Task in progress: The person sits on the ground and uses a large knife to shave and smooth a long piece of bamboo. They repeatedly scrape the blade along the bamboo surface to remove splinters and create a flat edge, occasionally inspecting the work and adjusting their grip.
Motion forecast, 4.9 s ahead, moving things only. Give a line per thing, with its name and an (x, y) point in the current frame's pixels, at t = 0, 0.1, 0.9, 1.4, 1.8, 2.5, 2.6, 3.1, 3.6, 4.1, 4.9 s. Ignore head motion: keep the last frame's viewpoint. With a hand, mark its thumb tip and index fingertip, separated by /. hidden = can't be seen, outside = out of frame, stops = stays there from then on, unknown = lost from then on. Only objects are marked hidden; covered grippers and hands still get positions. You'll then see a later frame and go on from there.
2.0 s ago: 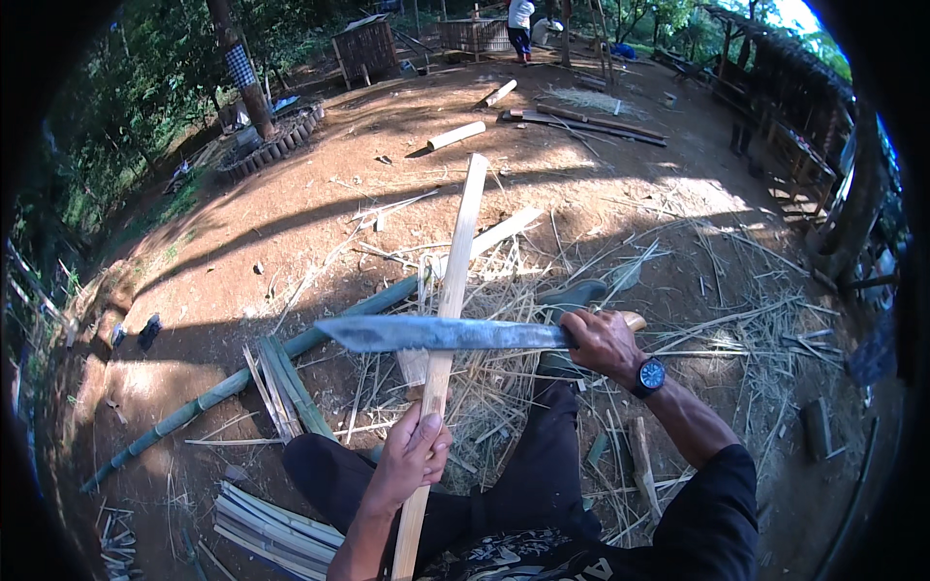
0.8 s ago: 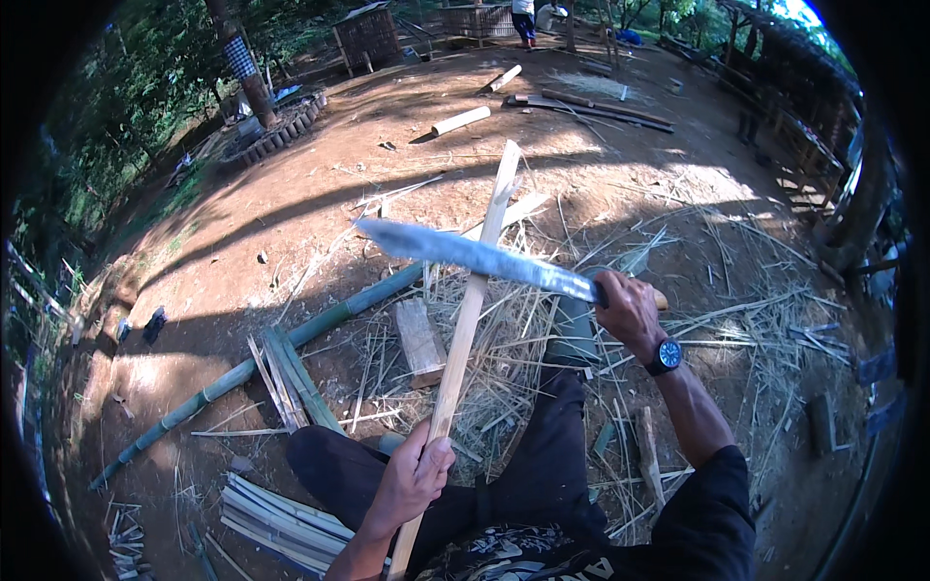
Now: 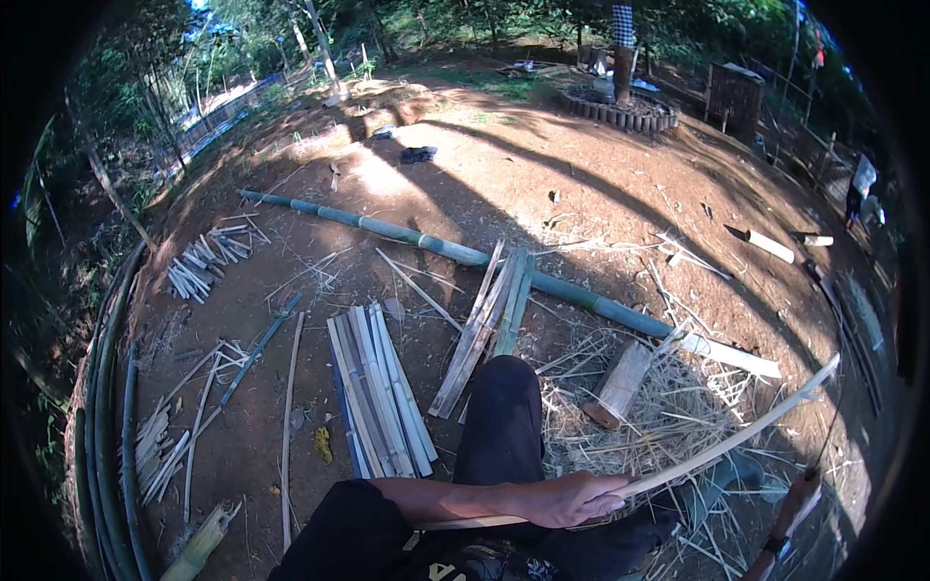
large machete with wooden handle: (825, 440) (828, 448) (785, 407) (829, 406) (705, 435) (747, 406) (806, 392) (848, 421) (790, 394) (852, 410) (811, 409)
long flat bamboo strip, pale with green back: (673, 472) (674, 461) (687, 449) (696, 441) (686, 431) (701, 430) (701, 439) (707, 443) (710, 436) (719, 437) (707, 458)
left hand: (621, 499)/(626, 498) (626, 492)/(630, 494) (621, 493)/(632, 489) (624, 493)/(634, 492) (634, 471)/(644, 477) (622, 478)/(632, 486) (621, 481)/(630, 489) (615, 493)/(623, 500) (626, 479)/(634, 493) (620, 494)/(628, 500) (628, 504)/(635, 506)
right hand: (805, 471)/(806, 472) (802, 478)/(803, 477) (784, 483)/(793, 476) (800, 488)/(804, 486) (752, 494)/(763, 481) (783, 468)/(793, 463) (797, 464)/(804, 461) (817, 476)/(820, 478) (781, 479)/(791, 473) (814, 480)/(819, 480) (805, 482)/(813, 477)

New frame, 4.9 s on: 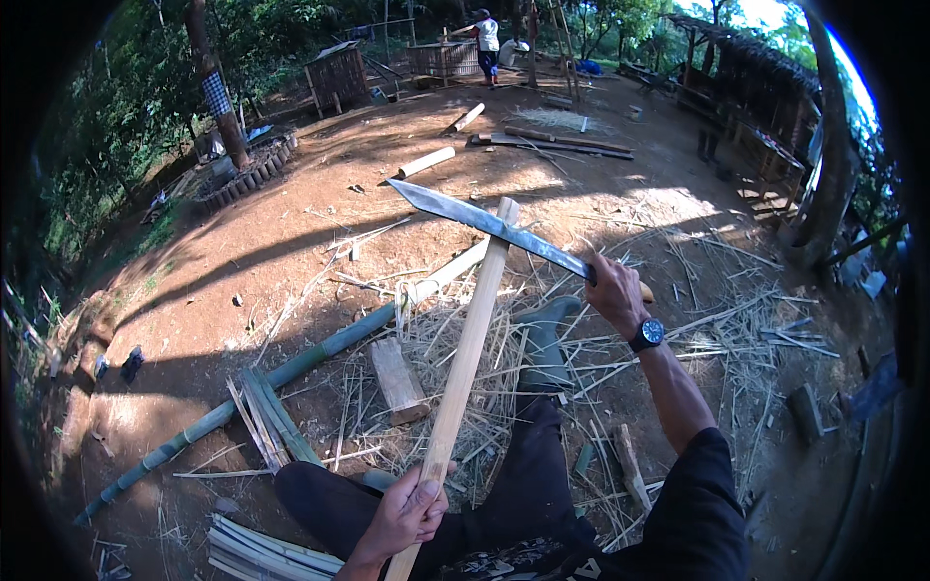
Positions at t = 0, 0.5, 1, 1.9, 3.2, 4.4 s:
large machete with wooden handle: (526, 241) (575, 197) (501, 258) (473, 289) (532, 263) (451, 328)
long flat bamboo strip, pale with green back: (456, 386) (461, 386) (450, 391) (440, 389) (467, 369) (438, 375)
left hand: (435, 484)/(453, 471) (431, 500)/(449, 483) (436, 484)/(441, 489) (432, 478)/(437, 464) (438, 478)/(451, 465) (428, 470)/(433, 451)
right hand: (589, 281)/(591, 270) (609, 265)/(613, 258) (568, 299)/(572, 288) (556, 318)/(557, 301) (489, 302)/(490, 300) (534, 339)/(527, 323)

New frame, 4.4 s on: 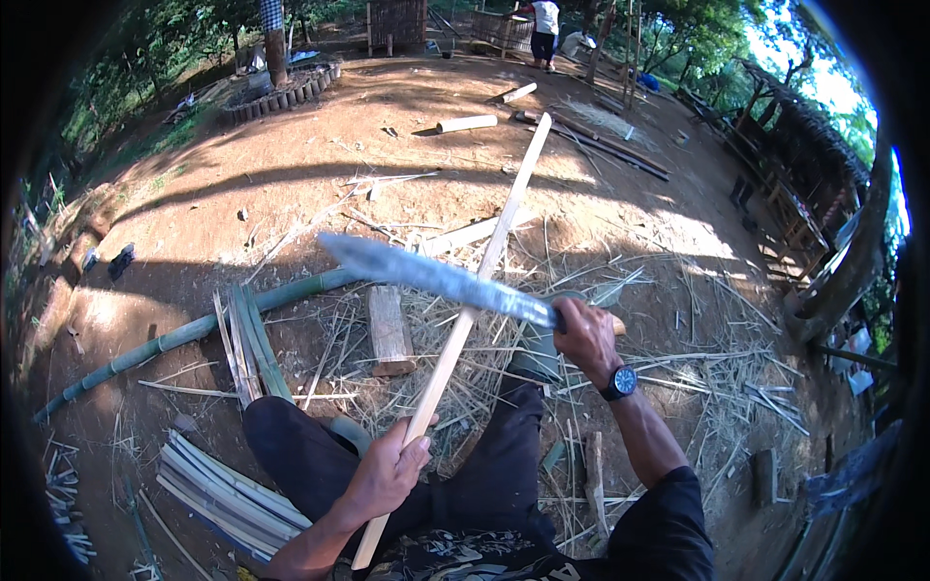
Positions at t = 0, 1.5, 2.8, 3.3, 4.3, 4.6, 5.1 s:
large machete with wooden handle: (477, 292) (456, 338) (535, 257) (472, 303) (565, 327) (577, 322) (567, 320)
long flat bamboo strip, pale with green back: (458, 337) (455, 316) (454, 314) (441, 319) (361, 286) (330, 316) (387, 411)
left hand: (424, 435)/(432, 414) (417, 436)/(433, 428) (407, 423)/(432, 422) (402, 423)/(427, 424) (399, 304)/(409, 295) (415, 353)/(422, 340) (289, 460)/(286, 424)
right hand: (556, 325)/(555, 307) (554, 342)/(554, 326) (592, 316)/(597, 309) (565, 316)/(572, 309) (530, 378)/(521, 375) (547, 354)/(543, 349) (554, 338)/(551, 340)

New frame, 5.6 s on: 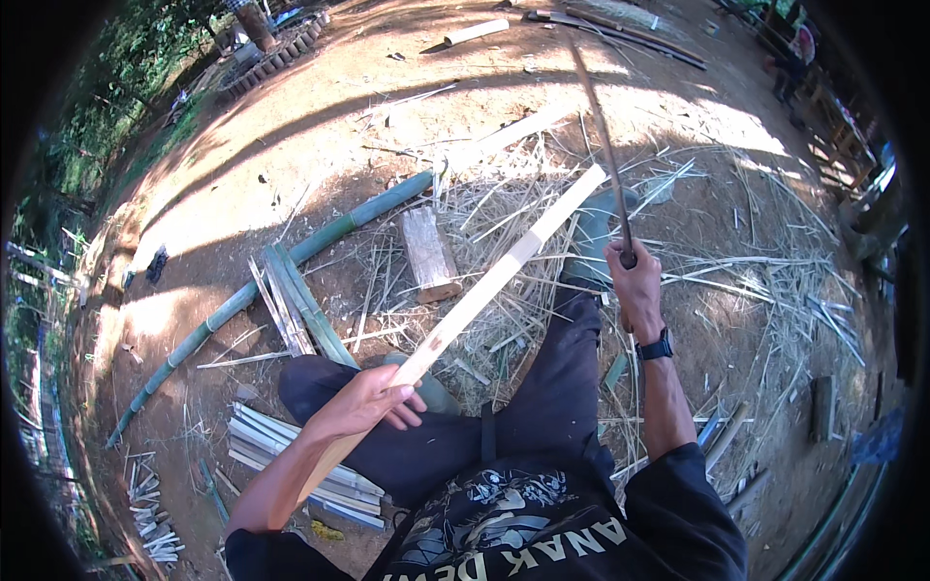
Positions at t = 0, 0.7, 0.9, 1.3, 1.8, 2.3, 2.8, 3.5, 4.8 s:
large machete with wooden handle: (615, 177) (511, 250) (536, 192) (558, 175) (597, 147) (607, 137) (664, 128) (563, 169) (667, 103)
long flat bamboo strip, pale with green back: (448, 331) (473, 302) (484, 297) (496, 292) (517, 285) (525, 280) (515, 268) (507, 275) (493, 264)
left hand: (412, 387)/(415, 383) (475, 346)/(475, 344) (478, 356)/(478, 356) (476, 375)/(479, 364) (474, 398)/(469, 399) (470, 405)/(465, 407) (467, 396)/(468, 374) (465, 403)/(460, 356) (448, 405)/(431, 358)
right hand: (606, 251)/(613, 251) (600, 287)/(596, 271) (609, 262)/(609, 246) (627, 248)/(630, 234) (651, 224)/(659, 214) (665, 206)/(672, 199) (679, 210)/(681, 208) (637, 237)/(640, 216) (694, 177)/(699, 179)

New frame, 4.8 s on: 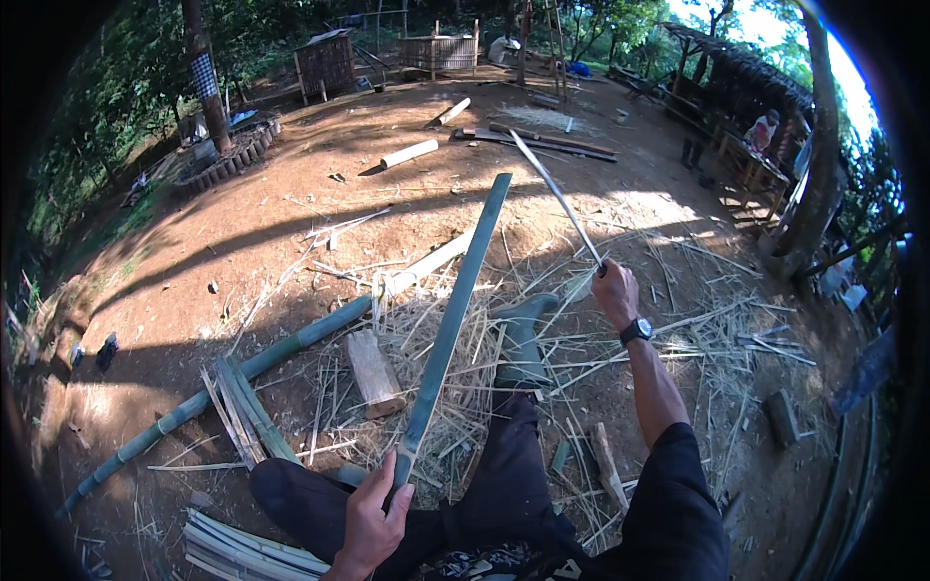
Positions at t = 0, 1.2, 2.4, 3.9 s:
large machete with wooden handle: (571, 215) (551, 188) (579, 204) (529, 204)
long flat bamboo strip, pale with green back: (436, 370) (433, 368) (436, 372) (436, 392)
left hand: (412, 488)/(392, 450) (387, 474)/(408, 492) (394, 481)/(409, 495) (404, 479)/(416, 494)
right hand: (599, 273)/(603, 274) (571, 256)/(576, 253) (598, 263)/(600, 262) (581, 266)/(585, 260)

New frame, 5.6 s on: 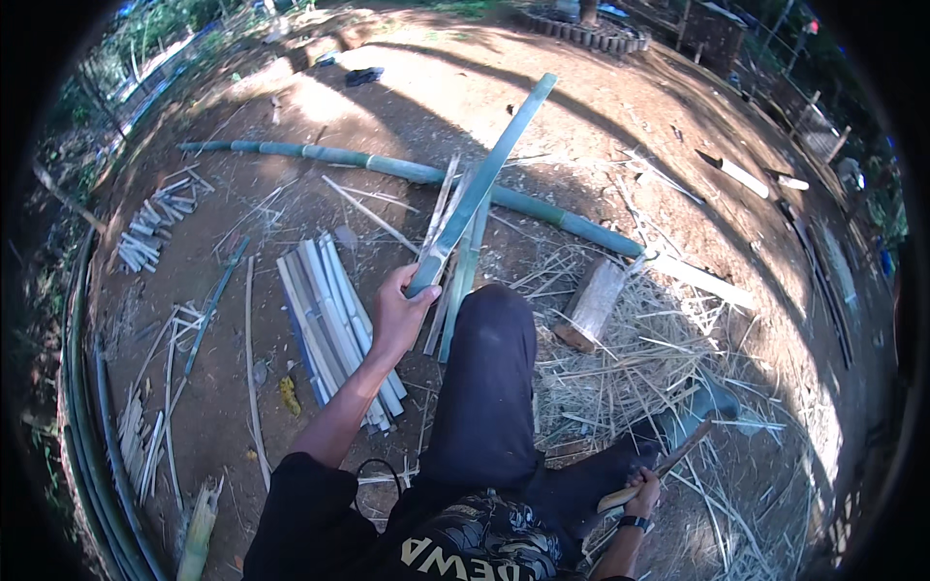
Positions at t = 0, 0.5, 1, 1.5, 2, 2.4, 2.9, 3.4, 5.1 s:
large machete with wooden handle: (671, 459) (661, 467) (660, 461) (659, 460) (656, 459) (654, 458) (656, 460) (657, 464) (646, 478)
long flat bamboo strip, pale with green back: (439, 254) (371, 355) (327, 338) (337, 333) (338, 331) (342, 334) (341, 334) (341, 334) hidden
left hand: (435, 291)/(426, 269) (381, 359)/(367, 357) (318, 336)/(308, 329) (374, 392)/(355, 391) (375, 395)/(363, 393) (376, 402)/(376, 403) (399, 403)/(396, 398) (426, 368)/(426, 369) unknown

